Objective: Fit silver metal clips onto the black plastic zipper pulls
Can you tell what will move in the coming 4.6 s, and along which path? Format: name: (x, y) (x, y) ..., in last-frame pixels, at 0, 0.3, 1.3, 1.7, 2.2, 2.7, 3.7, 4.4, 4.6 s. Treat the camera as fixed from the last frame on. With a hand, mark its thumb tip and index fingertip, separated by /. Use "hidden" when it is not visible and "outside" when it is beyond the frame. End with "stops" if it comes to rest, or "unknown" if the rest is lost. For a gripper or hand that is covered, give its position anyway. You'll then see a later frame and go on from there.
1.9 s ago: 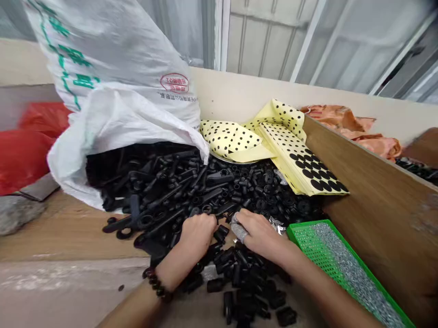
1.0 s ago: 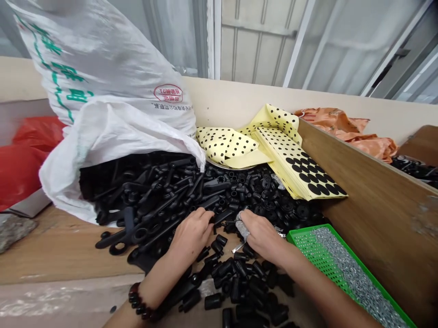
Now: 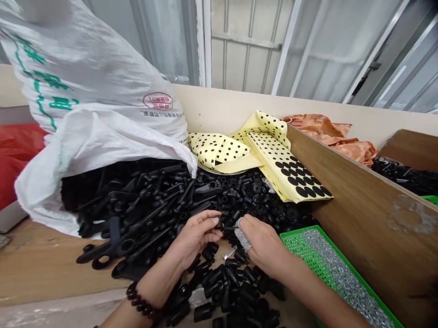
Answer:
small black plastic cylinder: (220, 223) (224, 234) (227, 277) (227, 292) (223, 300) (232, 310) (221, 286) hidden hidden
left hand: (218, 219)/(222, 216) (222, 230)/(223, 226) (229, 283)/(233, 271) (231, 297)/(234, 293) (224, 306)/(232, 296) (219, 326)/(234, 308) (220, 292)/(226, 285) (214, 261)/(221, 262) (218, 252)/(225, 253)
right hand: (253, 238)/(243, 238) (246, 243)/(239, 247) (246, 275)/(250, 294) (249, 300)/(242, 305) (243, 311)/(244, 315) (243, 297)/(247, 325) (250, 285)/(246, 292) (245, 241)/(240, 241) (246, 241)/(240, 242)

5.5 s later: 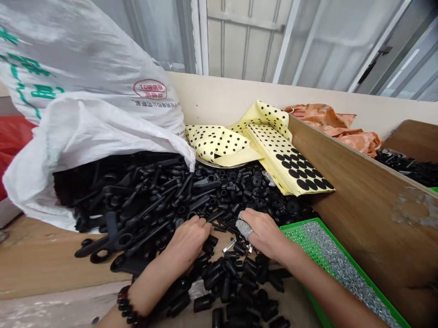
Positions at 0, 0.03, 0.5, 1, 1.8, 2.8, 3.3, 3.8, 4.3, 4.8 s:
small black plastic cylinder: hidden hidden hidden hidden (237, 247) (223, 273) (225, 281) (223, 287) (223, 294) (225, 295)
left hand: (202, 233)/(208, 238) (202, 234)/(208, 238) (204, 228)/(208, 235) (224, 220)/(229, 219) (234, 247)/(237, 244) (222, 278)/(228, 273) (224, 281)/(227, 279) (222, 296)/(228, 287) (218, 301)/(231, 296) (219, 300)/(224, 297)
right hand: (254, 230)/(247, 231) (254, 231)/(247, 232) (254, 236)/(247, 237) (258, 237)/(252, 234) (252, 252)/(246, 258) (240, 287)/(243, 297) (246, 290)/(240, 294) (249, 296)/(239, 298) (242, 294)/(246, 315) (248, 305)/(241, 304)

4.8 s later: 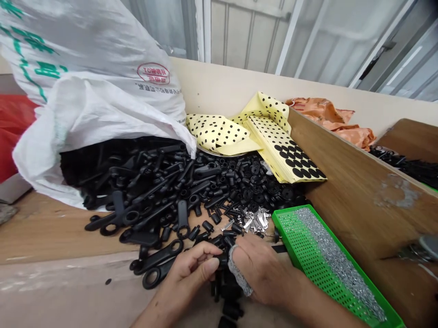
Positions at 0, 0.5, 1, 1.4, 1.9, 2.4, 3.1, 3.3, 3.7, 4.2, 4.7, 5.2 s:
small black plastic cylinder: hidden hidden hidden hidden hidden (226, 213) (225, 233) (223, 240) (224, 249) (221, 252) (221, 249) hidden
left hand: (218, 262)/(222, 262) (214, 268)/(222, 262) (216, 257)/(219, 261) (218, 256)/(225, 252) (214, 218)/(220, 223) (223, 217)/(227, 213) (226, 237)/(232, 231) (224, 243)/(231, 237) (223, 252)/(230, 248) (222, 252)/(229, 250) (218, 253)/(226, 250) (208, 225)/(213, 224)
right hand: (243, 269)/(237, 268) (239, 269)/(237, 273) (239, 273)/(232, 267) (235, 215)/(229, 212) (226, 214)/(226, 215) (235, 207)/(232, 204) (243, 235)/(238, 240) (247, 247)/(240, 254) (245, 253)/(240, 261) (240, 271)/(236, 268) (242, 253)/(234, 257) (224, 219)/(220, 216)

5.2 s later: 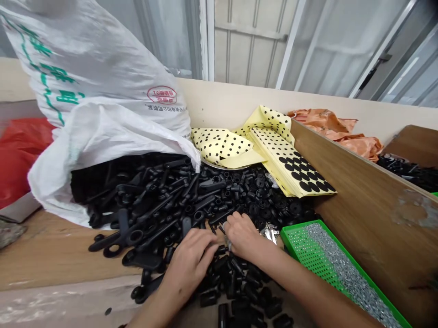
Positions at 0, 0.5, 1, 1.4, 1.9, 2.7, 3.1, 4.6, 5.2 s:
small black plastic cylinder: hidden hidden hidden hidden hidden (231, 231) (232, 249) (227, 277) (226, 276)
long black plastic handle with ring end: hidden hidden (203, 200) (165, 198) stops
left hand: (214, 245)/(219, 244) (219, 217)/(222, 220) (198, 210)/(202, 205) (226, 230)/(233, 232) (226, 217)/(229, 217) (237, 237)/(235, 226) (231, 253)/(241, 249) (226, 277)/(228, 270) (225, 281)/(231, 273)
right hand: (231, 237)/(226, 233) (248, 230)/(242, 226) (257, 230)/(250, 226) (250, 240)/(240, 236) (257, 224)/(252, 227) (246, 233)/(249, 249) (248, 252)/(256, 267) (245, 298)/(240, 294) (240, 274)/(241, 286)

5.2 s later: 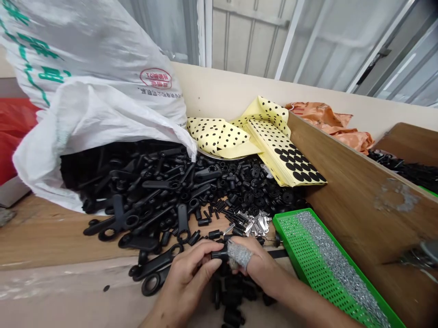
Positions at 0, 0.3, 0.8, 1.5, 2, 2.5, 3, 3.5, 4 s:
small black plastic cylinder: (220, 255) (219, 256) (219, 258) (219, 264) (218, 264) (215, 264) (215, 267) (213, 268) (204, 260)
left hand: (219, 259)/(224, 252) (220, 253)/(223, 250) (219, 259)/(222, 255) (218, 258)/(222, 261) (217, 269)/(224, 265) (215, 268)/(219, 262) (215, 272)/(220, 266) (212, 268)/(216, 266) (203, 266)/(207, 257)
right hand: (233, 253)/(233, 264) (234, 265)/(230, 265) (237, 266)/(230, 274) (237, 278)/(232, 274) (235, 279)/(242, 281) (234, 273)/(235, 275) (235, 269)/(239, 278) (230, 278)/(235, 284) (230, 258)/(227, 265)

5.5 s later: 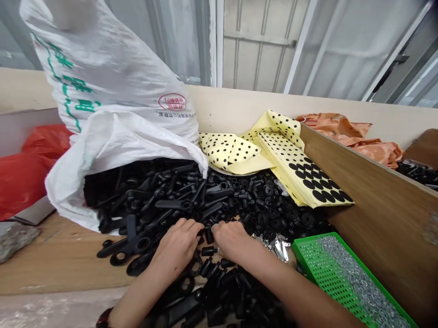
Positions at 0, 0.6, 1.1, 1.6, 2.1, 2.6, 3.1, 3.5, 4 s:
small black plastic cylinder: hidden (213, 232) (213, 230) (225, 248) (225, 267) (224, 291) hidden hidden hidden
left hand: (195, 234)/(204, 232) (209, 234)/(215, 237) (218, 233)/(220, 226) (224, 247)/(225, 240) (227, 269)/(227, 264) (222, 296)/(231, 288) (202, 288)/(211, 274) (178, 256)/(194, 249) (196, 242)/(204, 241)
right hand: (220, 243)/(216, 234) (242, 239)/(230, 233) (231, 235)/(233, 229) (237, 246)/(235, 246) (241, 270)/(246, 287) (238, 285)/(241, 302) (243, 259)/(241, 265) (237, 240)/(229, 237) (233, 239)/(226, 233)

